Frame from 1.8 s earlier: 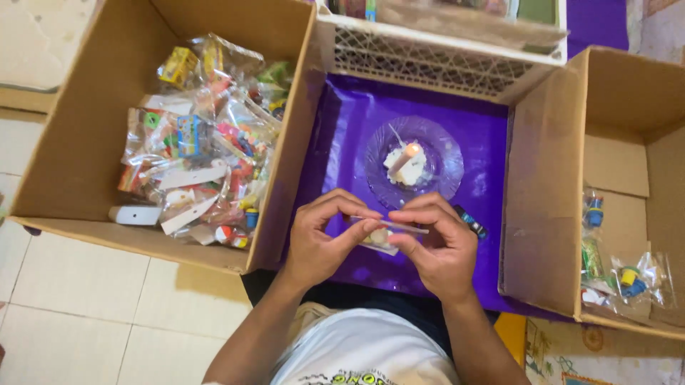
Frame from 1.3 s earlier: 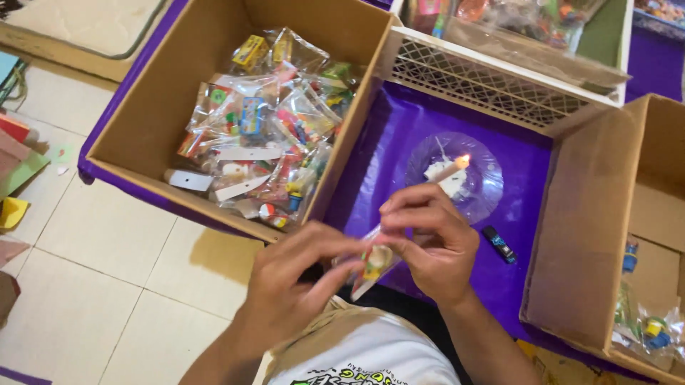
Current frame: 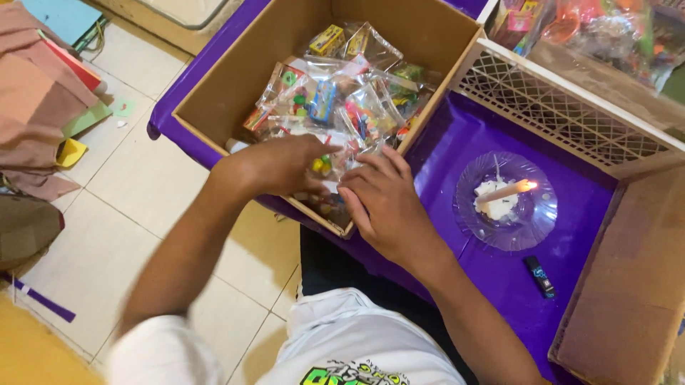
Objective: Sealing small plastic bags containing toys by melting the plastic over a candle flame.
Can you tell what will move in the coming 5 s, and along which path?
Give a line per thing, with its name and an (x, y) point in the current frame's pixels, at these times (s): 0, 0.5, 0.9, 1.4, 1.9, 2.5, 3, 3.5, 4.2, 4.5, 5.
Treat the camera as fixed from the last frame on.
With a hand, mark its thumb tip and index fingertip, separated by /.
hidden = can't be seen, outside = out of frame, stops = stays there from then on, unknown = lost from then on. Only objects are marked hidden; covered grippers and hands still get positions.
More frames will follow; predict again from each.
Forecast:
clear bag with yellow and green toy: (322, 167) (324, 147) (299, 141) stops
clear bag with pink, purple and orange toys: hidden hidden hidden (612, 235) (612, 235) outside stops
left hand: (327, 192)/(336, 153) (298, 201)/(336, 144) (364, 221)/(383, 147) (578, 350)/(627, 320) (618, 311)/outside (602, 322)/(673, 355) (608, 329)/(677, 363) (613, 333)/(681, 364) (635, 345)/outside (679, 361)/outside outside
right hand: (337, 190)/(341, 191) (344, 189)/(347, 197) (429, 276)/(429, 250) outside outside outside (643, 378)/(631, 310) outside outside outside outside

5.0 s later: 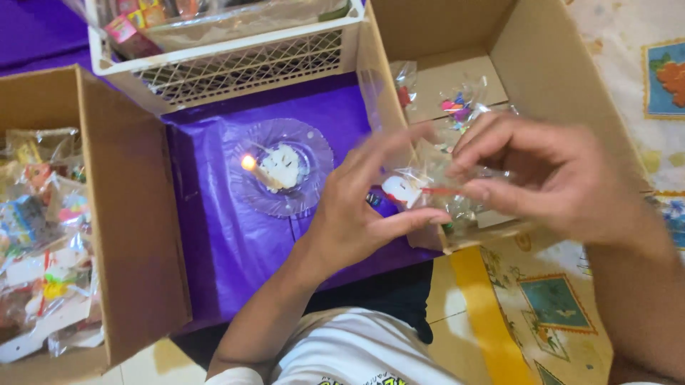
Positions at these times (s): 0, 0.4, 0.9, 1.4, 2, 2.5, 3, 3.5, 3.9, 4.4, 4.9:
clear bag with red, white and yellow toys: (412, 190) (323, 267) (267, 295) (252, 302) (260, 293) (259, 285) (265, 286) (287, 291) (284, 287) (285, 308) (277, 298)
left hand: (448, 220)/(428, 131) (344, 263)/(334, 238) (264, 265)/(266, 258) (250, 267)/(244, 256) (250, 267)/(253, 247) (261, 270)/(248, 246) (261, 251)/(254, 243) (274, 252)/(284, 244) (264, 253)/(265, 241) (290, 252)/(294, 237) (293, 261)/(286, 236)
right hand: (468, 192)/(453, 173) (358, 233)/(358, 223) (295, 261)/(297, 241) (283, 269)/(284, 262) (295, 259)/(293, 252) (284, 280)/(292, 275) (293, 278)/(298, 278) (295, 247)/(294, 239) (302, 251)/(302, 242) (281, 276)/(270, 263) (300, 250)/(300, 242)

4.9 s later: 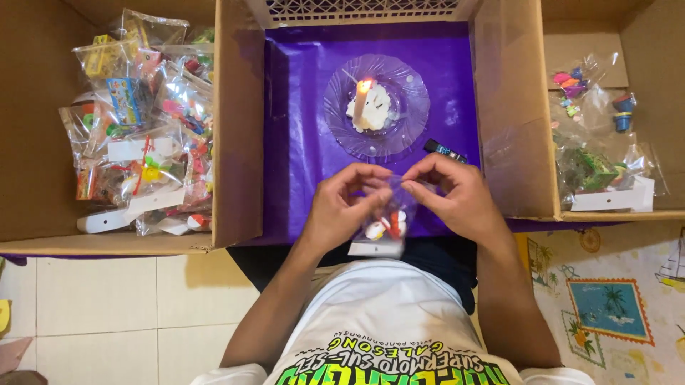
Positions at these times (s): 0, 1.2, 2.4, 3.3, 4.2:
clear bag with red, white and yellow toys: (383, 224) (401, 219) stops
left hand: (393, 195)/(388, 170) (387, 184)/(390, 180) (384, 192)/(385, 193) (386, 197)/(390, 188) (378, 200)/(393, 187)
right hand: (404, 185)/(406, 178) (418, 184)/(409, 177) (418, 190)/(410, 185) (417, 191)/(409, 185) (429, 195)/(412, 187)

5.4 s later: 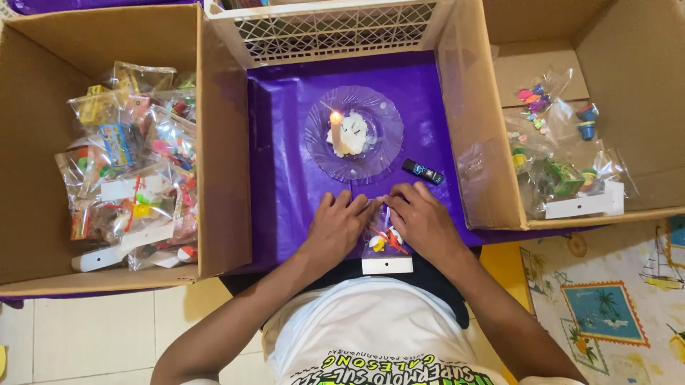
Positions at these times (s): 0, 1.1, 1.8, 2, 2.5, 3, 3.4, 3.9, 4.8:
left hand: (364, 219)/(381, 204) (371, 204)/(372, 200) (370, 205)/(367, 202) (371, 208)/(369, 205) (367, 209)/(370, 210) (369, 215)/(371, 216) (364, 220)/(372, 215) (364, 220)/(368, 216) (357, 220)/(364, 211)
right hand: (393, 209)/(387, 204) (387, 200)/(385, 196) (392, 206)/(391, 201) (395, 205)/(392, 201) (399, 209)/(390, 206) (399, 214)/(391, 212) (404, 214)/(391, 211) (408, 216)/(389, 210) (397, 213)/(394, 210)

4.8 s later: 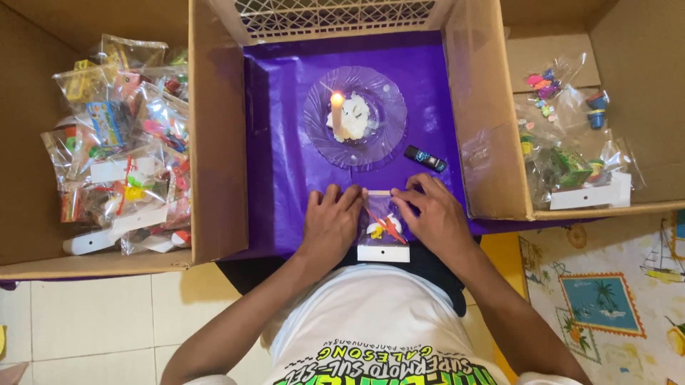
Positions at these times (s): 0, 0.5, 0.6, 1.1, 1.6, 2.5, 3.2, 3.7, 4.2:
clear bag with red, white and yellow toys: (383, 226) (386, 227) (387, 227) (382, 225) (385, 198) (381, 183) (380, 206) (369, 207) (366, 209)
left hand: (357, 208)/(365, 199) (376, 195)/(370, 193) (377, 196)/(372, 191) (373, 196)/(371, 194) (376, 186)/(375, 184) (375, 173)/(370, 160) (357, 171)/(354, 166) (348, 180)/(341, 176) (356, 194)/(315, 154)
right hand: (399, 202)/(396, 198) (393, 192)/(397, 189) (393, 193)/(398, 192) (390, 204)/(395, 184) (407, 182)/(406, 173) (406, 168)/(407, 165) (397, 169)/(400, 167) (384, 182)/(386, 171) (382, 185)/(393, 146)

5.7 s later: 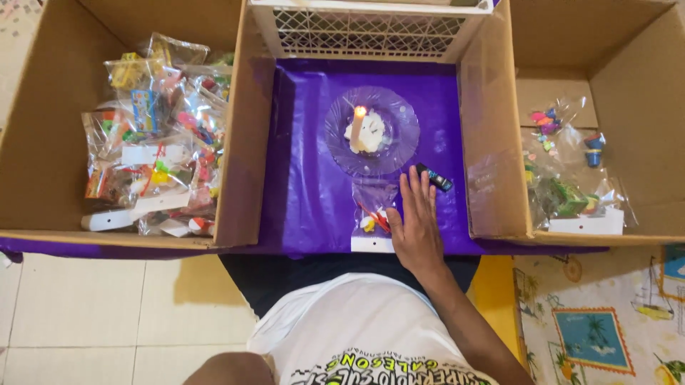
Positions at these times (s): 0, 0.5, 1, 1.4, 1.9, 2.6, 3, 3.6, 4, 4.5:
clear bag with red, white and yellow toys: (374, 219) (374, 219) (374, 219) (374, 219) (372, 224) (384, 238) (387, 237) (392, 239) (394, 240) (402, 242)
right hand: (387, 211)/(401, 176) (388, 210)/(403, 176) (388, 211)/(403, 177) (408, 202)/(412, 179) (389, 194)/(400, 179) (392, 202)/(386, 198) (403, 202)/(398, 193) (410, 206)/(400, 204) (402, 203)/(401, 201) (404, 205)/(401, 200)

